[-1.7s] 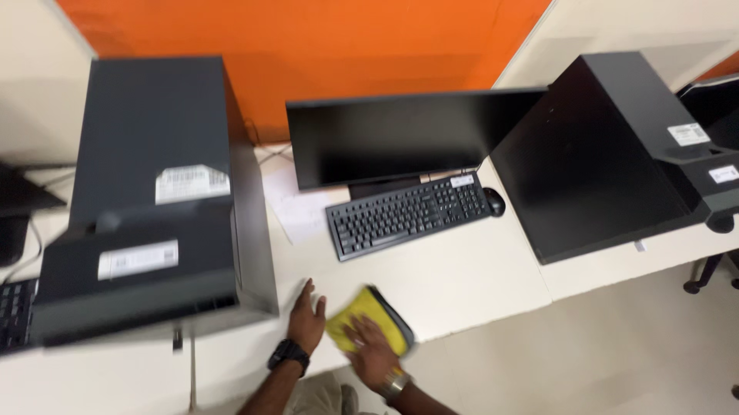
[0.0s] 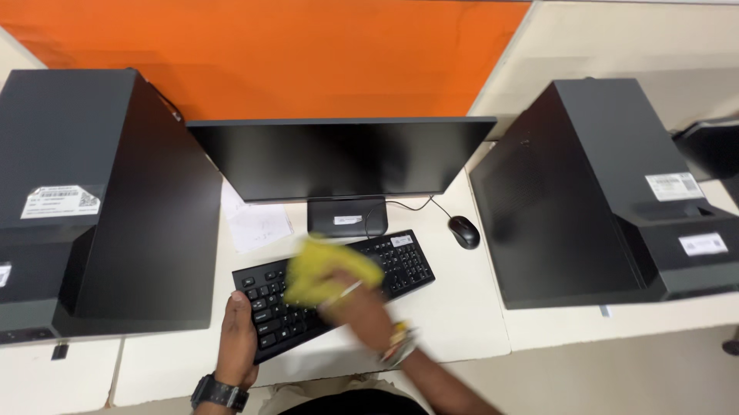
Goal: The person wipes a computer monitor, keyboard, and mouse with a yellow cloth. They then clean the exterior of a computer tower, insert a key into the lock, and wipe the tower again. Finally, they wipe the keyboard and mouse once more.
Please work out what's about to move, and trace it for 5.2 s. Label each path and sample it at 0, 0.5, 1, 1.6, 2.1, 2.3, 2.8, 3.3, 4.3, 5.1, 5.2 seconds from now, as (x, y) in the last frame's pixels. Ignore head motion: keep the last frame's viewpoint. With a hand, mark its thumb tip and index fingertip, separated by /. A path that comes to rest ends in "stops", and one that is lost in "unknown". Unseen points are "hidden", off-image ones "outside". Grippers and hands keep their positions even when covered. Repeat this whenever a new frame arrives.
yellow and gray cleaning cloth: (328, 269) (456, 283) (478, 284) (277, 294) (401, 281) (286, 302) (497, 286) (453, 324) (367, 260) (291, 289) (307, 281)
black computer keyboard: (335, 293) (322, 300) (314, 296) (332, 295) (316, 304) (332, 295) (339, 290) (339, 304) (314, 329) (340, 279) (346, 275)
left hand: (236, 293)/(260, 291) (223, 285)/(246, 285) (218, 273)/(243, 275) (218, 280)/(250, 279) (220, 286)/(246, 283) (221, 281)/(251, 281) (248, 287)/(257, 263) (255, 343)/(277, 312) (266, 407)/(281, 360) (255, 287)/(235, 254) (255, 283)/(237, 250)
right hand: (333, 311)/(333, 290) (478, 276)/(476, 264) (502, 275)/(501, 266) (261, 325)/(254, 295) (390, 281)/(393, 271) (289, 339)/(269, 314) (518, 275)/(510, 278) (463, 325)/(466, 318) (372, 273)/(377, 281) (310, 332)/(290, 301) (337, 322)/(319, 290)

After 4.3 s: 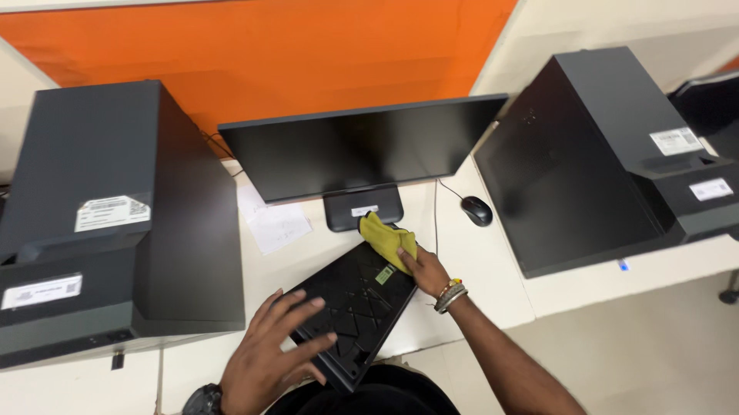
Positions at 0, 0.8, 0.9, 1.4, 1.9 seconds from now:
yellow and gray cleaning cloth: (388, 240) (324, 273) (335, 265) (341, 281) (369, 254)
black computer keyboard: (349, 309) (368, 258) (374, 254) (365, 254) (350, 265)
left hand: (324, 378)/(335, 332) (293, 273)/(266, 245) stops
right hand: (395, 250)/(399, 259) (346, 311)/(325, 283) (368, 300)/(348, 272) (334, 309)/(340, 288) (368, 282)/(347, 251)

